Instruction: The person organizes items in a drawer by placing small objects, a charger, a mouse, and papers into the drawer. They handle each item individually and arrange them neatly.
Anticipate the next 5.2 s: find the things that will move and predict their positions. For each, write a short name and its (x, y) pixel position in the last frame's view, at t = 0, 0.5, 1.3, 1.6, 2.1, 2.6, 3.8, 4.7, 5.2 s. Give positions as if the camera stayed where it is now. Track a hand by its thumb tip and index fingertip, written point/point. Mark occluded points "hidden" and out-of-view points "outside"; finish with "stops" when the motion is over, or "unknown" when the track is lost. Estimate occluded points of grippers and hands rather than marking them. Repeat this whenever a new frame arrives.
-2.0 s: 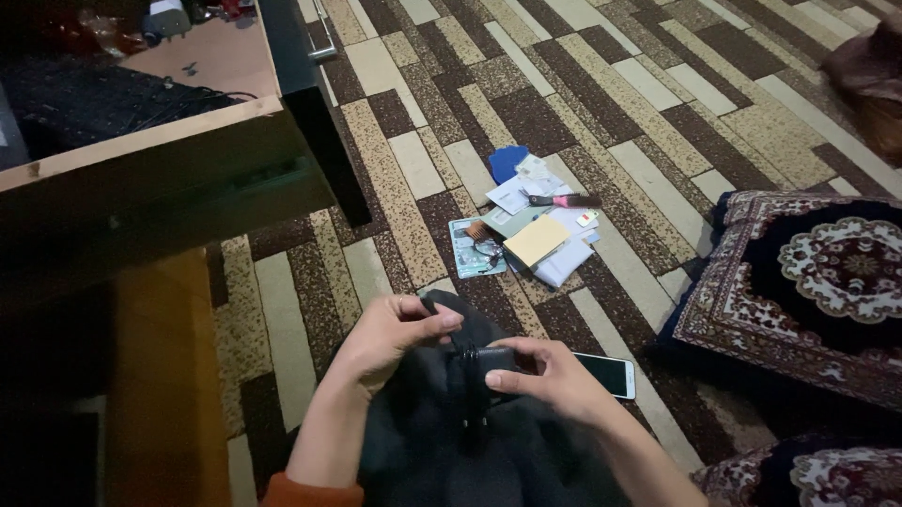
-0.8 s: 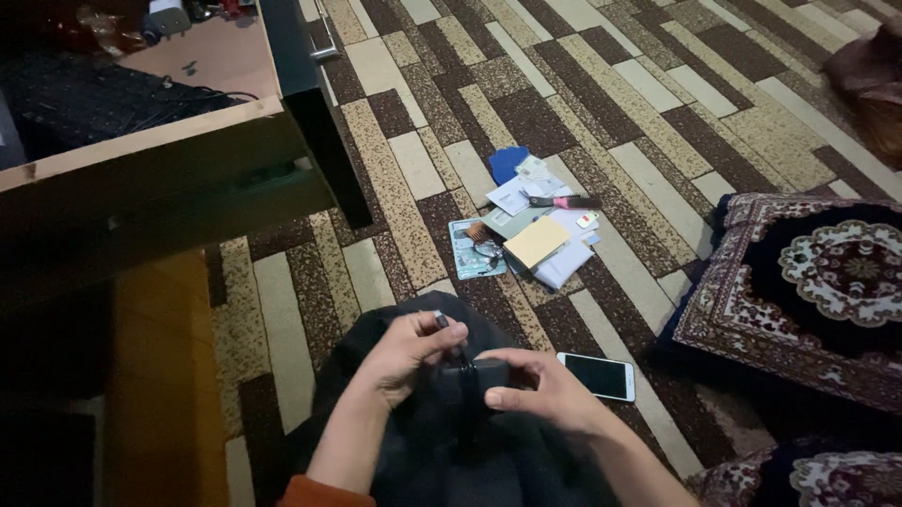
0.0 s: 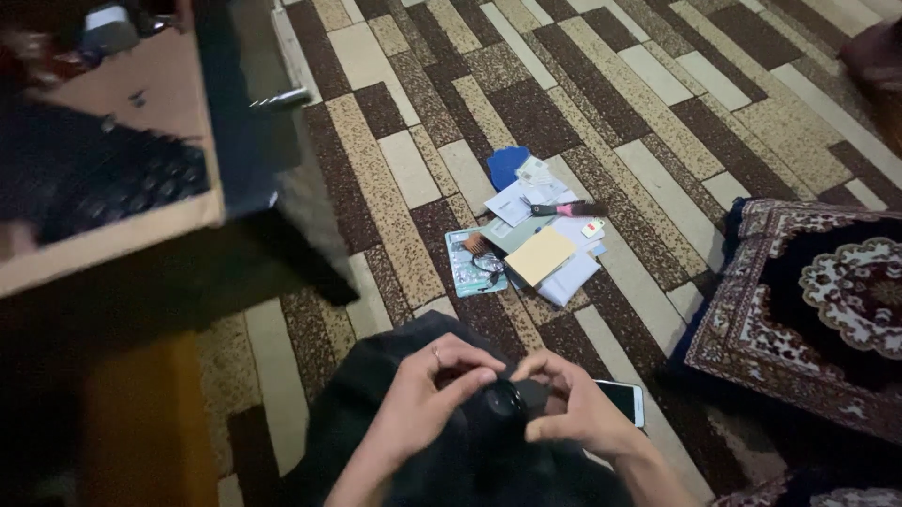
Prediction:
black charger with wrapped cable: (507, 404) (538, 233) outside outside outside outside outside outside outside
left hand: (490, 372)/(500, 369) (517, 216)/(523, 205) (414, 68)/(429, 35) outside/(262, 67) outside outside outside outside outside
right hand: (521, 432)/(517, 383) (550, 243)/(541, 221) outside outside outside outside outside outside outside

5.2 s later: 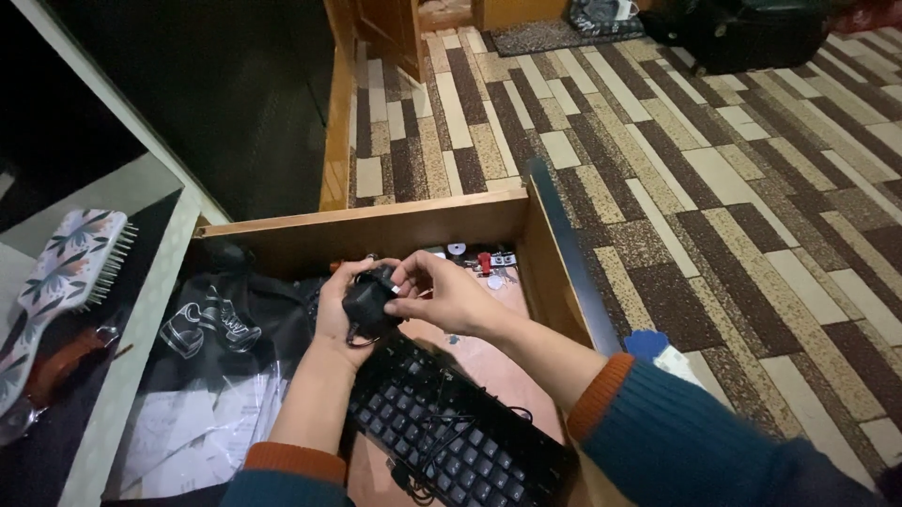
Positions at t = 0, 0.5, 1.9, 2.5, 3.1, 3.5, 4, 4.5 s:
black charger with wrapped cable: (369, 303) (378, 305) (404, 297) (388, 296) (367, 309) (344, 484) (343, 492) (345, 475)
left hand: (370, 257)/(397, 260) (382, 271)/(396, 258) (392, 269)/(399, 259) (384, 264)/(384, 253) (350, 256)/(351, 238) (262, 260)/(272, 240) (263, 269)/(271, 240) (264, 269)/(270, 242)
right hand: (392, 311)/(398, 283) (401, 301)/(402, 280) (415, 279)/(415, 265) (402, 279)/(402, 262) (363, 328)/(367, 271) outside/(327, 447) outside/(331, 454) (376, 488)/(353, 443)

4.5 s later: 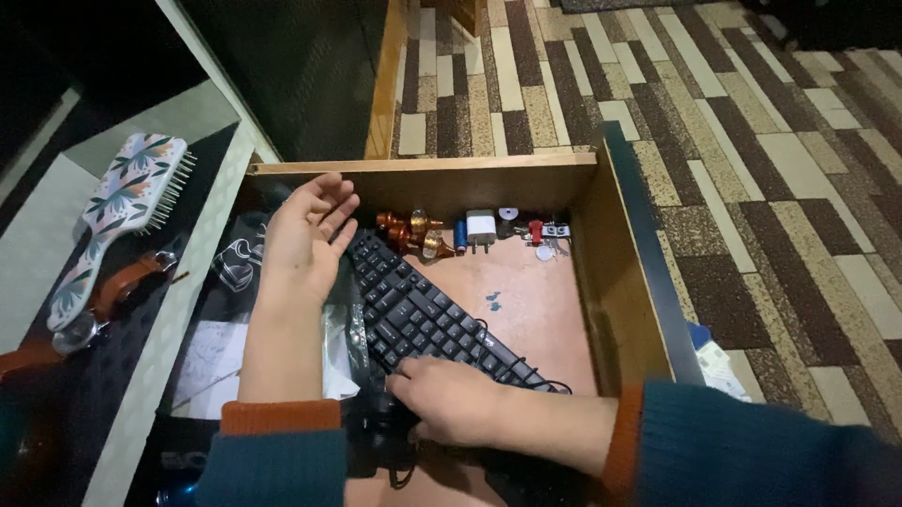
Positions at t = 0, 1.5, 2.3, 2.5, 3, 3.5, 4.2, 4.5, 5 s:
yellow envelope: hidden (699, 460) (699, 460) (699, 460) (704, 465) (733, 411) (717, 393) (731, 392) (870, 428)
small white folded paper: hidden hidden hidden hidden hidden (795, 471) (709, 466) (795, 443) outside
left hand: (327, 206)/(335, 179) (539, 255)/(565, 239) (840, 384)/(813, 383) (788, 388)/(755, 384) (775, 369)/(753, 370) (724, 400)/(715, 400) (703, 386)/(692, 379) (723, 386)/(711, 380) (848, 429)/(828, 411)
right hand: (417, 437)/(396, 391) (823, 287)/(789, 271) (777, 480)/(776, 478) (717, 500)/(715, 501) (689, 469)/(690, 486) (717, 439)/(700, 427) (694, 475)/(692, 487) (764, 453)/(758, 453) (832, 434)/(839, 446)

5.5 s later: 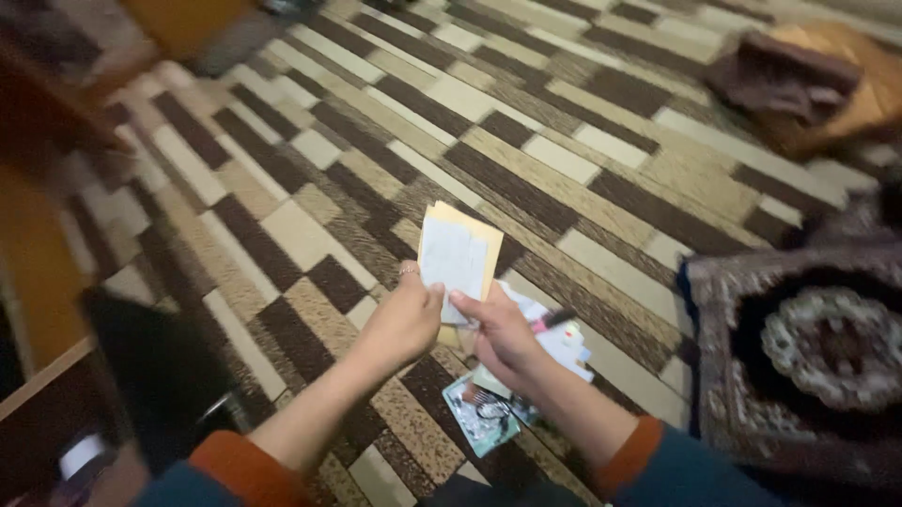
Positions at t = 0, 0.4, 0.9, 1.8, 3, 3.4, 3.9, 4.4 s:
yellow envelope: (472, 253) outside outside outside hidden hidden hidden hidden
small white folded paper: (452, 263) outside outside outside hidden hidden hidden hidden
left hand: (445, 284)/(423, 280) outside outside outside/(122, 501) (422, 354)/(424, 352) (430, 357)/(434, 361) (405, 356)/(409, 358) (412, 357)/(416, 357)
right hand: (445, 294)/(449, 267) (32, 461)/(89, 359) outside outside (539, 391)/(543, 386) (525, 417)/(522, 412) (525, 407)/(529, 403) (530, 391)/(537, 385)

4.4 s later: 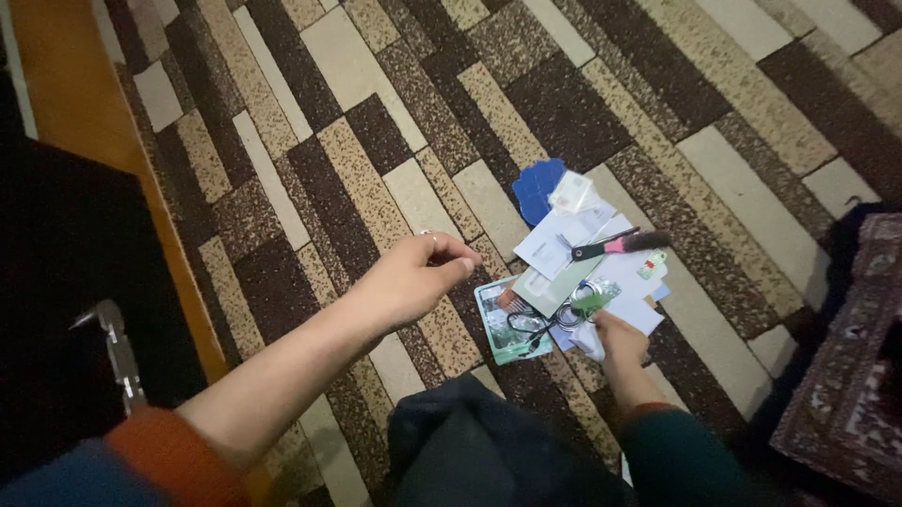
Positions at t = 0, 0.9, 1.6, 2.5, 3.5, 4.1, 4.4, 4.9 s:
round green pocket mirror: (592, 301) (187, 353) outside (82, 377) (91, 371) stops
left hand: (472, 274)/(475, 272) (163, 386)/(229, 314) outside (55, 455)/(37, 376) outside outside/(20, 387) outside/(13, 385) outside
right hand: (600, 327)/(610, 322) (242, 249)/(324, 194) outside outside outside outside outside (114, 333)/(148, 226)

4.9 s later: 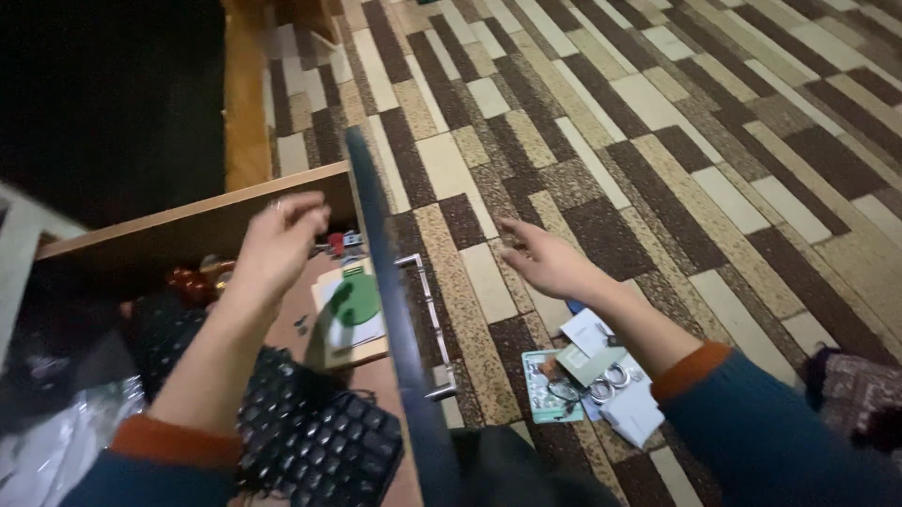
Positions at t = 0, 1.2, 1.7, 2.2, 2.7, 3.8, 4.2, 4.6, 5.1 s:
flat pale green packet with barcode: (589, 362) (582, 358) (581, 355) (525, 272) (567, 171) (305, 361) (302, 353) (324, 339) (298, 339)
left hand: (321, 216)/(321, 199) (551, 244)/(546, 251) (564, 245)/(561, 254) (544, 262)/(530, 258) (566, 162)/(555, 152) (269, 348)/(266, 336) (265, 341)/(261, 326) (291, 333)/(286, 310) (262, 338)/(260, 313)
right hand: (498, 252)/(498, 220) (581, 368)/(581, 379) (580, 376)/(576, 373) (545, 326)/(526, 304) (543, 275)/(537, 261) (313, 298)/(323, 310) (314, 293)/(319, 306) (357, 244)/(336, 265) (306, 259)/(296, 259)

